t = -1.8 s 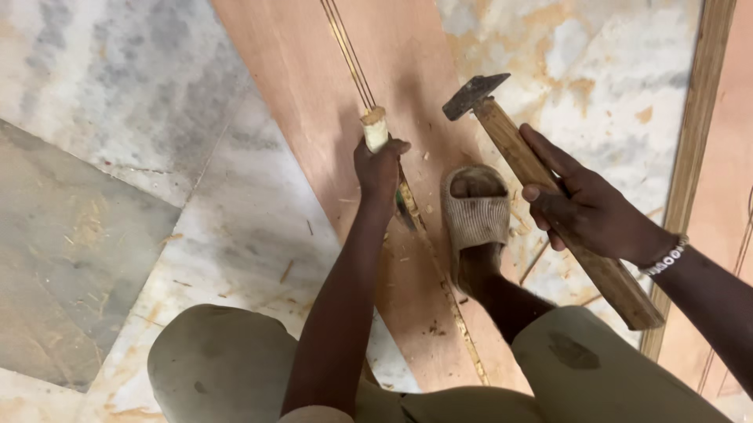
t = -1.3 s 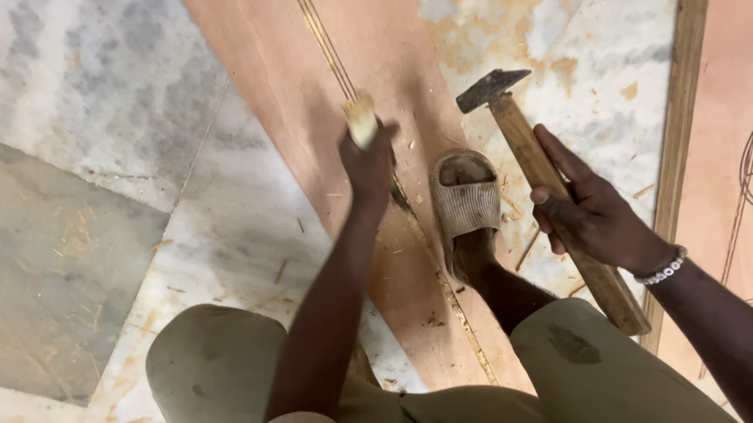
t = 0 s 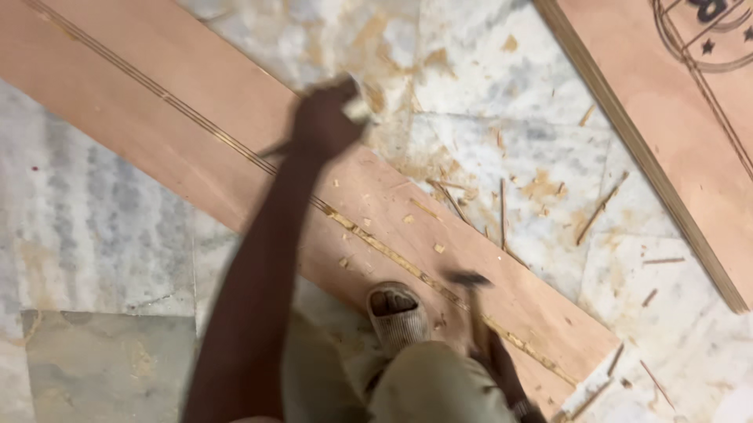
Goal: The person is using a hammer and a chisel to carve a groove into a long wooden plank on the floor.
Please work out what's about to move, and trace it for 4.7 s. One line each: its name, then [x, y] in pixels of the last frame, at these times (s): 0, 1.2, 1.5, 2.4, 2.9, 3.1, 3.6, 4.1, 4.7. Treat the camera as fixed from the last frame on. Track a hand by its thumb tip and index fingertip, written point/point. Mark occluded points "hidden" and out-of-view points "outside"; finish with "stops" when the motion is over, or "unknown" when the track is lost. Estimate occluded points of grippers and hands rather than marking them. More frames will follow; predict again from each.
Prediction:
wooden-handled hammer: [480, 335] outside [480, 349] [490, 354] [506, 360] [506, 361] [506, 361] [521, 369] [510, 383]
chisel with pale handle: [318, 129] [423, 273] [432, 279] [420, 272] [433, 225] [446, 230] [444, 245] [503, 247] [553, 313]
left hand: [374, 118]/[363, 85] [448, 306]/[453, 287] [454, 311]/[469, 295] [436, 292]/[445, 281] [456, 243]/[459, 220] [476, 235]/[466, 228] [473, 263]/[465, 248] [530, 269]/[526, 253] [582, 332]/[575, 319]
right hand: [471, 340]/[474, 320] outside [445, 385]/[434, 377] [447, 366]/[447, 362] [465, 377]/[458, 369] [464, 377]/[458, 369] [463, 378]/[456, 369] [470, 388]/[467, 378] [462, 400]/[458, 389]

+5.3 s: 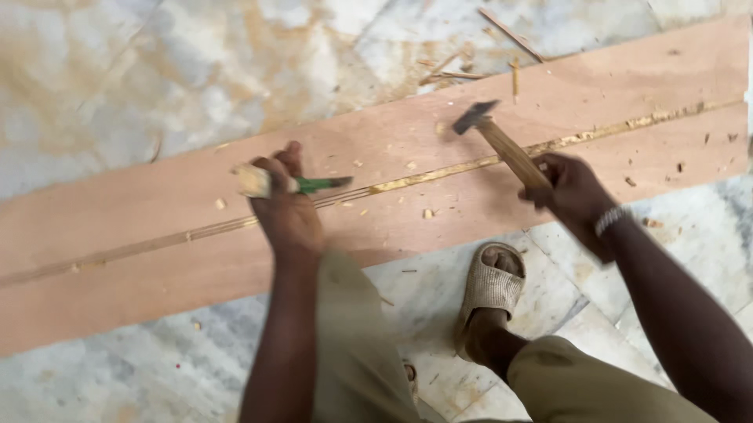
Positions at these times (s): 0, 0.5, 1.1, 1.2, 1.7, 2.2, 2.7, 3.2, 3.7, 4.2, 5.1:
wooden-handled hammer: [532, 176] [421, 197] [421, 197] [421, 197] [421, 197] [421, 197] [421, 197] [513, 173] [545, 265] [607, 222] [553, 234]
chisel with pale handle: [292, 184] [422, 243] [489, 223] [477, 213] [496, 212] [504, 209] [434, 219] [435, 207] [444, 183] stops
left hand: [276, 161]/[271, 159] [466, 304]/[423, 262] [479, 246]/[454, 204] [484, 256]/[458, 210] [489, 228]/[479, 198] [482, 242]/[479, 213] [450, 227]/[455, 205] [458, 217]/[456, 196] [475, 183]/[466, 167] stops
right hand: [523, 196]/[524, 175] [447, 236]/[437, 241] [492, 236]/[478, 207] [504, 245]/[476, 203] [502, 223]/[479, 200] [499, 218]/[466, 193] [501, 182]/[500, 165] [531, 209]/[543, 190] [546, 297]/[538, 283] [584, 240]/[580, 230] [556, 228]/[538, 237]

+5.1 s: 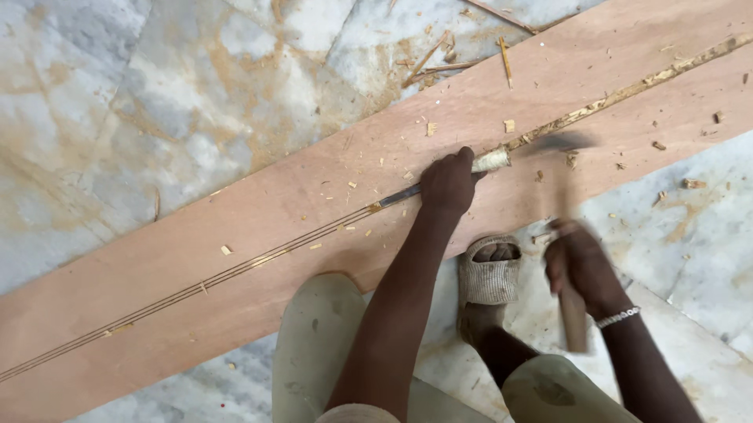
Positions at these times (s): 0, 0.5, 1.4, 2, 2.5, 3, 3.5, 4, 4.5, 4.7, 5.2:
wooden-handled hammer: [567, 235] [523, 224] [434, 257] [415, 273] [485, 236] [476, 225] [505, 225] [521, 198] [492, 222] stops
chisel with pale handle: [446, 180] [257, 204] [282, 227] [265, 238] [236, 232] [302, 158] [383, 132] [391, 174] [409, 174] [402, 174] [394, 164]
left hand: [484, 172]/[466, 164] [285, 182]/[263, 186] [306, 221]/[276, 191] [268, 210]/[268, 209] [236, 203]/[234, 209] [337, 127]/[326, 131] [420, 118]/[416, 107] [431, 177]/[426, 152] [457, 174]/[450, 158] [446, 175]/[439, 164] [435, 157]/[429, 149]
right hand: [572, 222]/[554, 231] [519, 229]/[507, 225] [438, 282]/[441, 273] [413, 287]/[412, 273] [479, 239]/[476, 239] [474, 226]/[465, 224] [501, 239]/[497, 225] [518, 222]/[509, 207] [490, 235]/[480, 224] [494, 245]/[484, 236] [497, 240]/[490, 233]

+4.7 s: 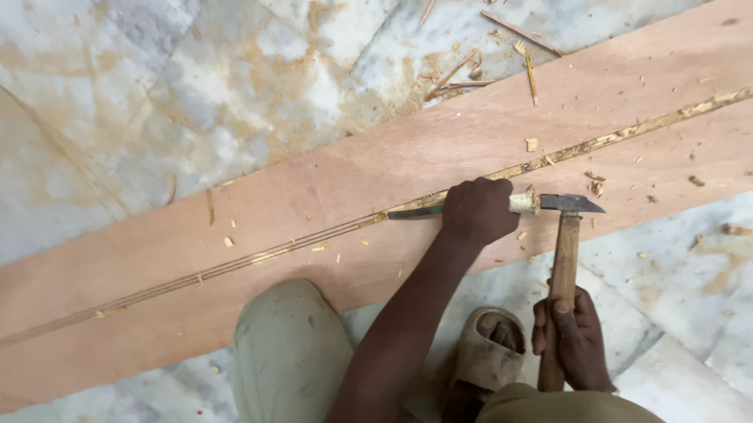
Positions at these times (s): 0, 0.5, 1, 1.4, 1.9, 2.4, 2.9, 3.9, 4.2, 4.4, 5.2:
wooden-handled hammer: [562, 286] [565, 279] [623, 259] [559, 263] [577, 255] [616, 262] [598, 261] [561, 241] [561, 260] [554, 260] [549, 261]
chisel with pale handle: [465, 208] [458, 197] [458, 198] [456, 195] [453, 192] [442, 197] [451, 184] [427, 196] [290, 170] [291, 178] [298, 212]
left hand: [513, 214]/[506, 202] [503, 195]/[497, 186] [506, 196]/[498, 187] [505, 194]/[494, 184] [502, 197]/[490, 186] [488, 197]/[481, 174] [495, 179]/[485, 166] [471, 195]/[449, 178] [322, 143]/[308, 114] [321, 152]/[297, 131] [316, 193]/[312, 172]
right hand: [562, 299]/[549, 288] [566, 293]/[557, 285] [601, 259]/[588, 258] [577, 256]/[567, 257] [571, 256]/[559, 254] [609, 265]/[590, 258] [599, 271]/[580, 259] [547, 245]/[536, 242] [560, 261]/[544, 258] [553, 259]/[537, 256] [523, 275]/[528, 257]

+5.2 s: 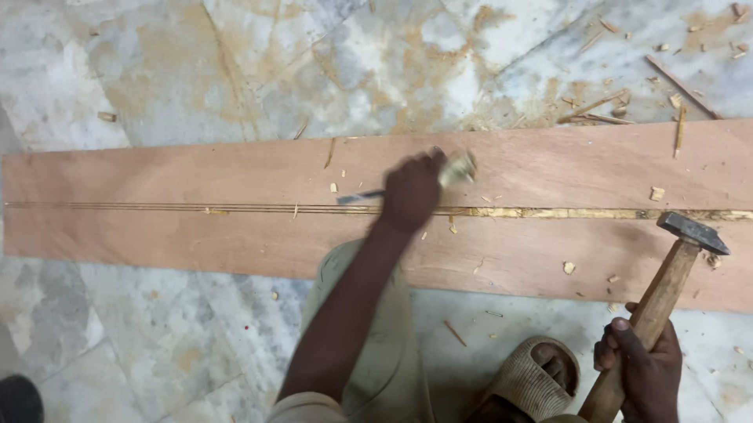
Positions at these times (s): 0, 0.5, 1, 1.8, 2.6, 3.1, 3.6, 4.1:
wooden-handled hammer: [649, 317] [633, 319] [642, 320] [721, 309] outside [666, 310] outside [721, 337]
chisel with pale handle: [409, 184] [551, 222] [561, 210] [546, 211] [548, 207] [533, 209] [526, 209] [454, 187]
left hand: [431, 173]/[435, 154] [597, 231]/[597, 215] [622, 222]/[598, 207] [595, 225]/[579, 210] [601, 216]/[585, 202] [585, 221]/[572, 206] [567, 222]/[552, 208] [502, 185]/[494, 173]
right hand: [614, 321]/[624, 307] [606, 319]/[611, 306] [614, 320]/[620, 309] [689, 312]/[667, 304] [691, 322]/[673, 315] [656, 317]/[648, 317] [735, 322]/[714, 306] [720, 344]/[697, 331]

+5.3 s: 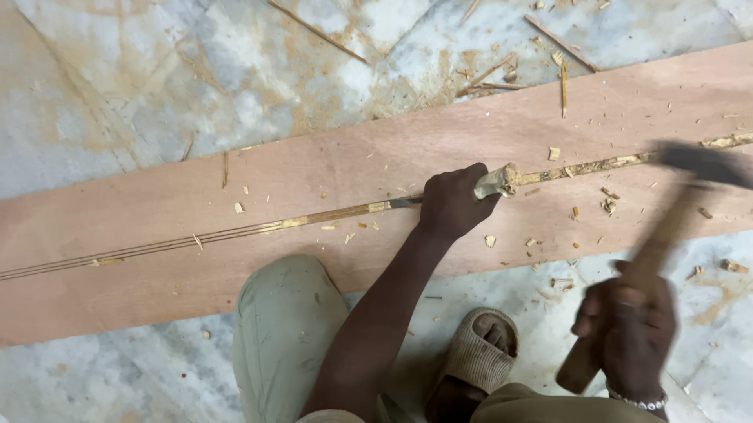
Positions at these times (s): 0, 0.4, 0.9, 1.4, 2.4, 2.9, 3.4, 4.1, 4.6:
wooden-handled hammer: [641, 264] [670, 268] [616, 301] [631, 278] [612, 285] [651, 284] [720, 299] [727, 293] [713, 294]
chisel with pale handle: [453, 192] [444, 197] [454, 206] [458, 198] [492, 201] [491, 197] [485, 200] [479, 201] [473, 202]
left hand: [500, 194]/[483, 183] [492, 195]/[476, 189] [502, 209]/[491, 195] [504, 199]/[489, 189] [536, 207]/[525, 193] [532, 198]/[520, 186] [538, 202]/[519, 173] [529, 216]/[511, 141] [525, 220]/[501, 142]
right hand: [620, 291]/[608, 273] [607, 280]/[596, 273] [608, 308]/[593, 298] [602, 283]/[586, 283] [645, 288]/[627, 280] [625, 289]/[613, 281] [739, 293]/[714, 286] [717, 278]/[701, 271] [731, 274]/[704, 258]

